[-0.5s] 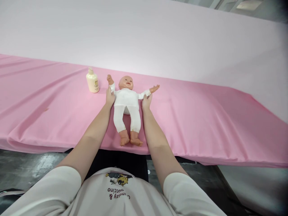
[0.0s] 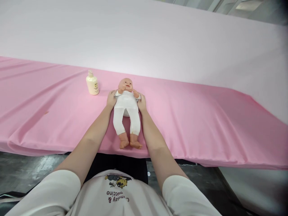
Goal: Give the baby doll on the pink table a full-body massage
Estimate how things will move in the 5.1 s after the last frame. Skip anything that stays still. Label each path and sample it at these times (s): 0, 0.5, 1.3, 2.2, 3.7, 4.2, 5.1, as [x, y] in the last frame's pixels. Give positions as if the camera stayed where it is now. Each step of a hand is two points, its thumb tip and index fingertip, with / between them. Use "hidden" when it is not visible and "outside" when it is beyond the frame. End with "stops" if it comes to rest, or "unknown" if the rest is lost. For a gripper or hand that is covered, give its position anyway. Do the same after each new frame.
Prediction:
left hand: [116, 97]/[118, 90] [117, 93]/[114, 87] [116, 98]/[117, 90] [117, 95]/[116, 92] [116, 97]/[115, 90] [117, 99]/[115, 97] [117, 94]/[113, 91]
right hand: [138, 97]/[138, 93] [141, 95]/[143, 93] [141, 95]/[142, 95] [142, 96]/[145, 96] unknown

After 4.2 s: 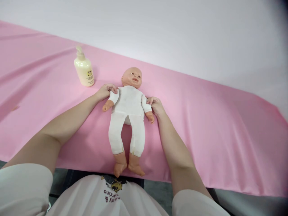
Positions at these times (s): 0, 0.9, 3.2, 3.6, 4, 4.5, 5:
left hand: [117, 94]/[115, 92] [117, 88]/[113, 83] [115, 87]/[112, 80] [116, 87]/[113, 86] [116, 95]/[113, 92] [116, 86]/[113, 77] [116, 86]/[117, 84]
right hand: [145, 103]/[151, 104] [151, 95]/[156, 87] [148, 96]/[152, 87] [149, 98]/[152, 96] [144, 104]/[148, 101] [150, 95]/[155, 88] [148, 95]/[148, 90]

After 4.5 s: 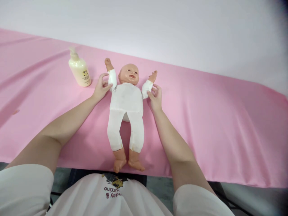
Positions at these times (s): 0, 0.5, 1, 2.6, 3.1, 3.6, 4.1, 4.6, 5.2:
left hand: [113, 84]/[109, 76] [113, 85]/[114, 83] [111, 86]/[110, 83] [112, 86]/[114, 84] [111, 88]/[112, 80] [111, 93]/[114, 86] [114, 85]/[110, 75] [113, 87]/[115, 82] [111, 90]/[112, 83]
right hand: [147, 91]/[152, 84] [146, 91]/[146, 87] [147, 95]/[150, 91] [146, 90]/[143, 94] [146, 96]/[149, 91] [144, 99]/[148, 97] [145, 92]/[148, 85] [145, 93]/[148, 85] [144, 98]/[148, 95]

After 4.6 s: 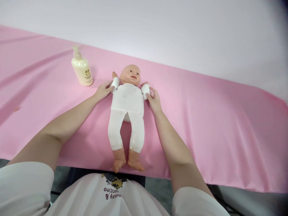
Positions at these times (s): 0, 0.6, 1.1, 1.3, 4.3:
right hand: [147, 94]/[150, 87] [145, 99]/[149, 96] [145, 98]/[147, 94] [148, 95]/[149, 91] [147, 96]/[149, 92]

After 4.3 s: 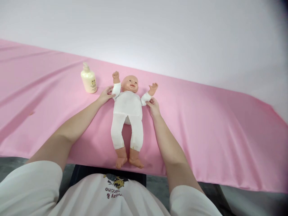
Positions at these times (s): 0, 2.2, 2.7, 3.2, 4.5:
left hand: [116, 96]/[115, 88] [107, 86]/[104, 81] [126, 106]/[129, 101] [119, 98]/[119, 92] [123, 105]/[125, 102]
right hand: [145, 102]/[147, 98] [144, 157]/[136, 148] [142, 119]/[135, 122] unknown

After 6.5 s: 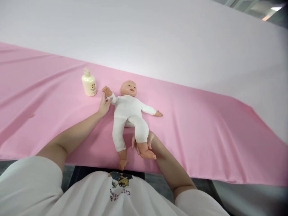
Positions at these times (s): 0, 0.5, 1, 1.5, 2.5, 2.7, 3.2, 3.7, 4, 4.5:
left hand: [112, 98]/[109, 91] [118, 104]/[119, 98] [120, 106]/[122, 101] [110, 96]/[108, 92] [118, 103]/[118, 96] [115, 100]/[113, 92] [108, 96]/[106, 90] [119, 105]/[121, 98] [120, 107]/[125, 104] [116, 100]/[114, 95]
right hand: [151, 152]/[133, 148] [149, 131]/[135, 129] [144, 128]/[133, 128] [149, 158]/[133, 152] [150, 141]/[133, 138] [158, 156]/[136, 152] [150, 160]/[133, 156] [148, 133]/[134, 130] [141, 126]/[134, 125] [149, 140]/[132, 135]

